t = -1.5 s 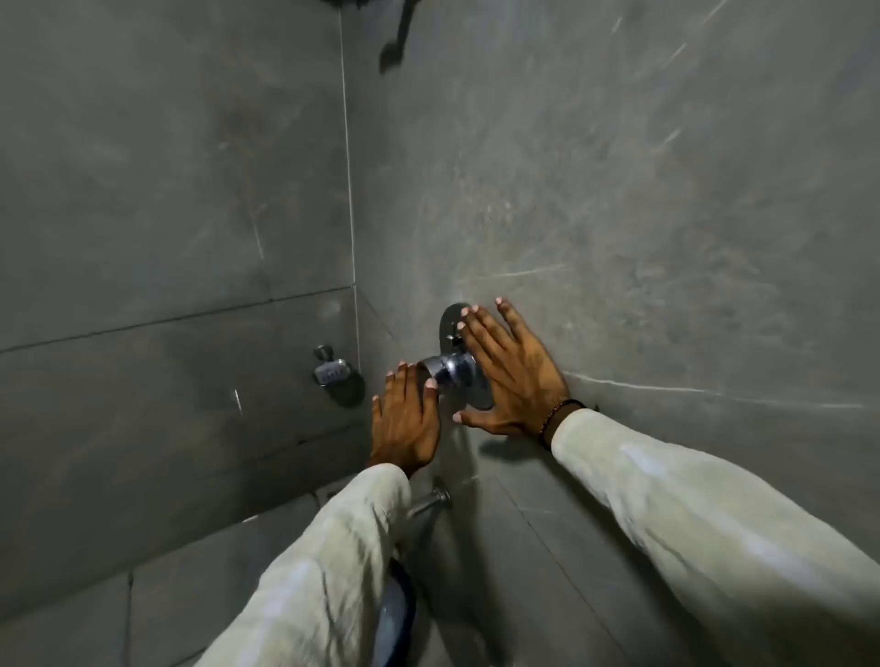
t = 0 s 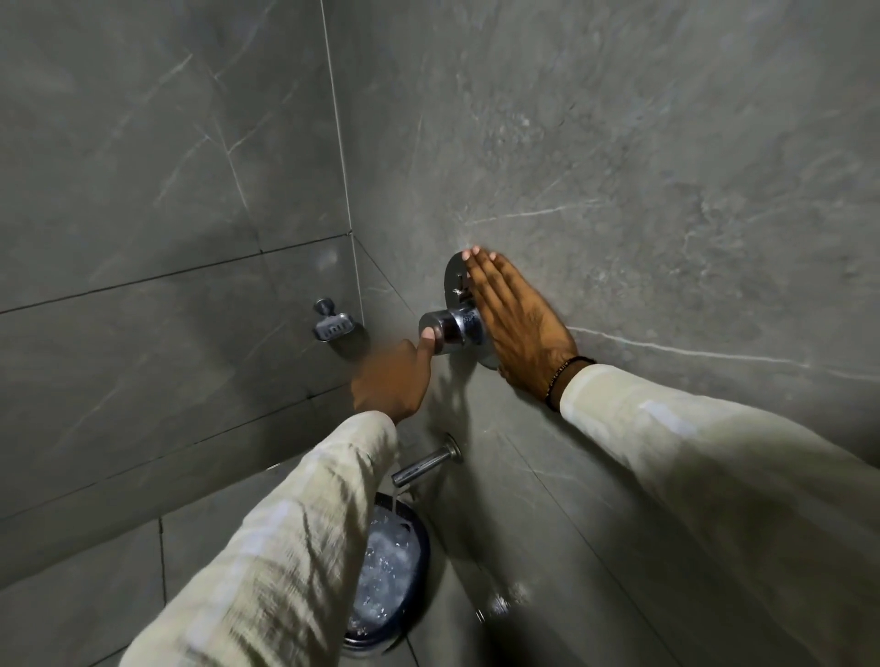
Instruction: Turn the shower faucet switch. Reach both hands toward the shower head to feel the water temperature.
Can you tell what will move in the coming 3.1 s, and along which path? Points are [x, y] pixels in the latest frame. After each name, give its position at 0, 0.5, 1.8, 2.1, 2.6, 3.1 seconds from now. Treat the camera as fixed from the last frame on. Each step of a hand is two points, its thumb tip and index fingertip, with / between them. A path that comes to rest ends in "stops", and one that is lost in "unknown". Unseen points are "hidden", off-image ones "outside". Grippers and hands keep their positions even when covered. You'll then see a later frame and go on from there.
chrome shower faucet handle: [448, 330] [454, 322] [471, 312] stops
left hand: [429, 332]/[418, 362] [461, 299]/[450, 284] [485, 331]/[471, 255] [476, 301]/[428, 44] unknown
right hand: [477, 345]/[469, 261] [482, 346]/[467, 265] [522, 350]/[520, 230] [515, 362]/[613, 56] unknown

